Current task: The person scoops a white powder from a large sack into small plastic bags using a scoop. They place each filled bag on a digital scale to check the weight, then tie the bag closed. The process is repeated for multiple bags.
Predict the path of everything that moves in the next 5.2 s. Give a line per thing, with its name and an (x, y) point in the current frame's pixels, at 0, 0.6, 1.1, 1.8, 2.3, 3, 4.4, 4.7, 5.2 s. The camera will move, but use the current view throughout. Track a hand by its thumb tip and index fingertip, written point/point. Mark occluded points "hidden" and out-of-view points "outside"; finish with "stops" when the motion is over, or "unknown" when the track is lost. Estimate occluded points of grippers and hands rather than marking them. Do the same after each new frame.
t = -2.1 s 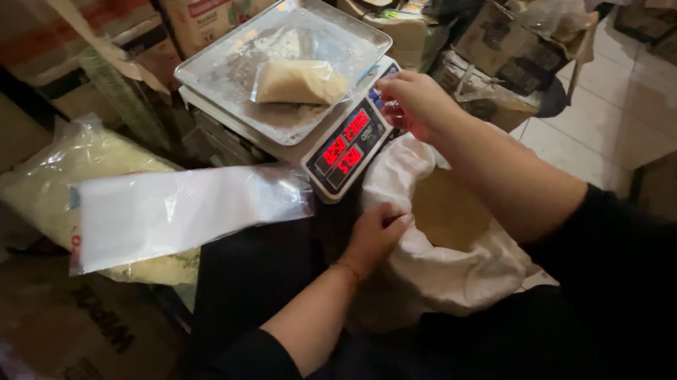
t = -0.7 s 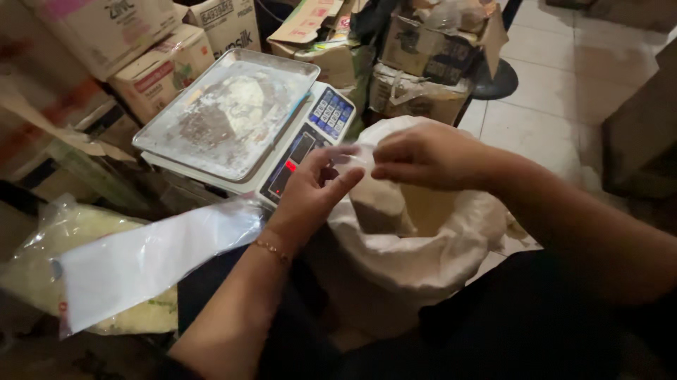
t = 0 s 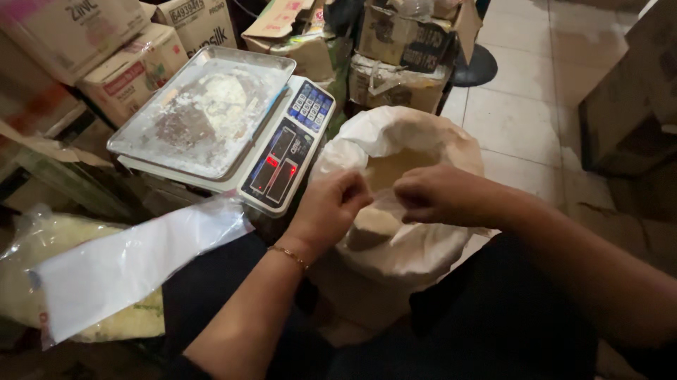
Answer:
small clear plastic bag of powder: (372, 226) (369, 241) (368, 249) (379, 242) hidden hidden (374, 227) (373, 231) (441, 133)
left hand: (372, 200)/(363, 196) (380, 204)/(375, 198) (396, 231)/(391, 221) (381, 179)/(388, 189) (428, 180)/(434, 186) (402, 196)/(387, 199) (393, 193)/(394, 202) (391, 205)/(385, 203) (400, 116)/(399, 118)
right hand: (406, 222)/(420, 208) (373, 222)/(366, 192) (359, 220)/(363, 212) (382, 215)/(382, 184) (394, 203)/(394, 193) (377, 209)/(377, 207) (407, 171)/(410, 152) (411, 193)/(415, 205) (414, 155)/(415, 171)

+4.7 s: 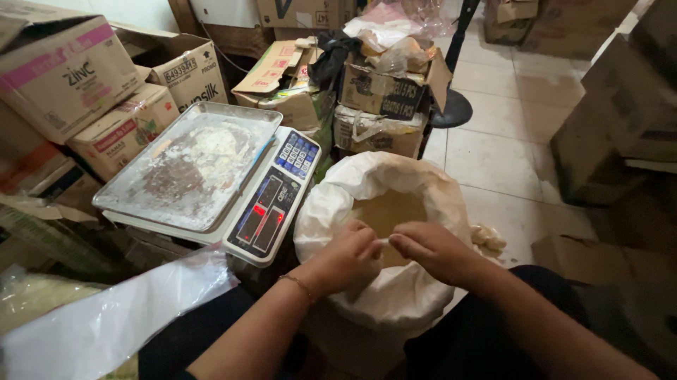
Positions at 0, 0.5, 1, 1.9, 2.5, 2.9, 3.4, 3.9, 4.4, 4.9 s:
small clear plastic bag of powder: (362, 281) (415, 187) (415, 267) (371, 271) (374, 272) (378, 260) (374, 262) (376, 273) stops
left hand: (379, 253)/(373, 252) (379, 171)/(379, 173) (386, 217)/(390, 218) (361, 229)/(362, 225) (375, 236)/(371, 230) (379, 238)/(373, 226) (372, 234)/(362, 223) (374, 234)/(381, 240) (382, 250)/(387, 251) (378, 246)/(382, 247)
right hand: (397, 241)/(402, 252) (394, 206)/(397, 222) (387, 213)/(379, 228) (368, 230)/(377, 223) (381, 238)/(383, 230) (383, 237)/(384, 234) (377, 241)/(381, 238) (380, 237)/(385, 229) (383, 231)/(389, 248) (387, 235)/(384, 248)

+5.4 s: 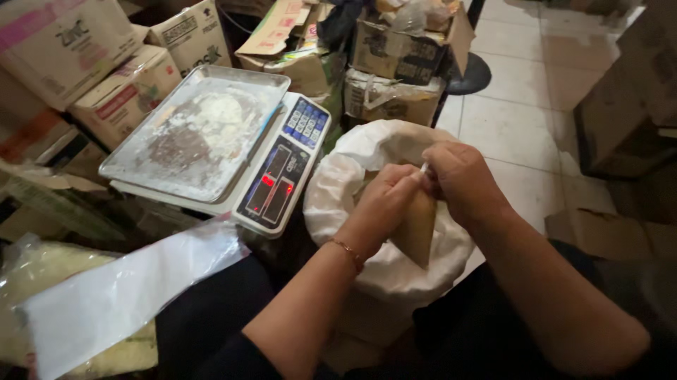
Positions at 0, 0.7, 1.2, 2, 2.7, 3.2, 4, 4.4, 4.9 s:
small clear plastic bag of powder: (417, 224) (503, 165) (498, 195) hidden hidden hidden hidden hidden hidden
long pack of empty plastic bags: (132, 290) (132, 290) (132, 290) (132, 290) (105, 301) (99, 304) (102, 316) (105, 317) (116, 308)
left hand: (410, 180)/(421, 187) (396, 186)/(397, 179) (362, 221)/(367, 213) (336, 231)/(344, 228) (305, 241)/(317, 235) (286, 236)/(298, 226) (308, 261)/(312, 249) (296, 257)/(310, 241) (293, 252)/(314, 235)
right hand: (434, 158)/(433, 170) (527, 165)/(510, 166) (508, 189)/(507, 198) (326, 186)/(317, 185) (194, 255)/(200, 247) (208, 226)/(223, 224) (237, 287)/(240, 275) (242, 291)/(245, 280) (250, 289)/(253, 280)

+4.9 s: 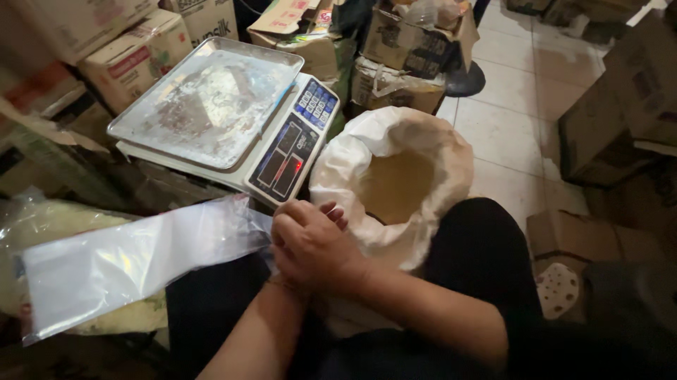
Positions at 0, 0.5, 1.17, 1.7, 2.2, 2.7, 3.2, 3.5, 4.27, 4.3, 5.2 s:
small clear plastic bag: hidden hidden hidden hidden hidden (268, 191) (307, 177) (298, 162) (340, 197) (344, 199) (374, 219)
left hand: (307, 221)/(328, 205) (304, 222)/(329, 208) (301, 225)/(320, 207) (299, 224)/(319, 206) (307, 224)/(321, 209) (306, 210)/(314, 190) (270, 171)/(288, 167) (256, 169)/(265, 163) (334, 184)/(339, 186) (342, 188)/(346, 191) (372, 200)/(365, 203)
right hand: (276, 246)/(281, 237) (275, 251)/(279, 240) (277, 253)/(280, 242) (274, 254)/(277, 241) (274, 251)/(281, 242) (297, 186)/(305, 186) (342, 190)/(352, 191) (365, 190)/(375, 193) (390, 162)/(375, 170) (393, 154)/(375, 164) (382, 209)/(378, 214)

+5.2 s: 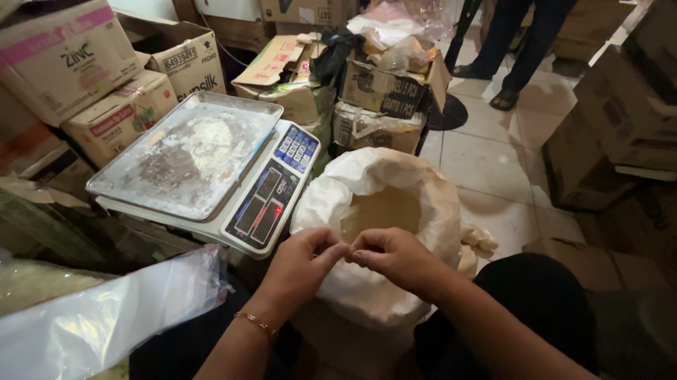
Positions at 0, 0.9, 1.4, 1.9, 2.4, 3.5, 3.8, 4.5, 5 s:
small clear plastic bag: (347, 269) (349, 243) (339, 244) (364, 254) (328, 243) (326, 244) (321, 241) (326, 240) (326, 238)
left hand: (343, 251)/(338, 253) (343, 227)/(339, 237) (329, 228)/(321, 226) (345, 247)/(362, 236) (301, 252)/(312, 237) (302, 243)/(309, 231) (300, 242)/(306, 230) (303, 241)/(310, 230) (307, 228)/(326, 220)
right hand: (355, 259)/(353, 263) (365, 231)/(367, 236) (357, 258)/(325, 246) (377, 251)/(360, 237) (360, 240)/(360, 235) (378, 205)/(379, 198) (377, 226)/(378, 219) (340, 226)/(337, 219) (370, 226)/(368, 214)

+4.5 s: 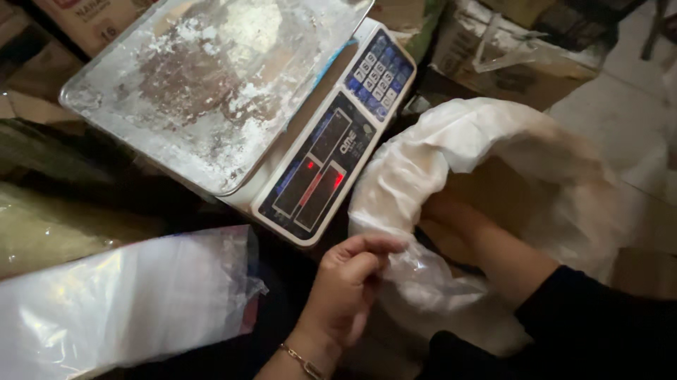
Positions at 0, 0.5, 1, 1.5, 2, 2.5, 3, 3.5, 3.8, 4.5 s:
small clear plastic bag: (421, 272) (433, 290) (534, 253) (542, 262) (540, 272) (514, 273) (487, 262) (508, 283) (573, 280) (670, 250)
clear plastic scoop: hidden (463, 217) (659, 261) outside outside outside (606, 227) hidden hidden hidden
left hand: (382, 261)/(397, 246) (405, 264)/(439, 258) (528, 220)/(527, 217) (558, 238)/(556, 216) (569, 239)/(572, 213) (550, 230)/(552, 204) (524, 218)/(526, 199) (545, 227)/(546, 218) (493, 181)/(490, 171) (475, 243)/(464, 227)
right hand: (411, 192)/(408, 179) (478, 238)/(473, 212) outside outside outside outside (631, 260)/outside (516, 273)/(525, 269) (631, 202)/(630, 234) outside

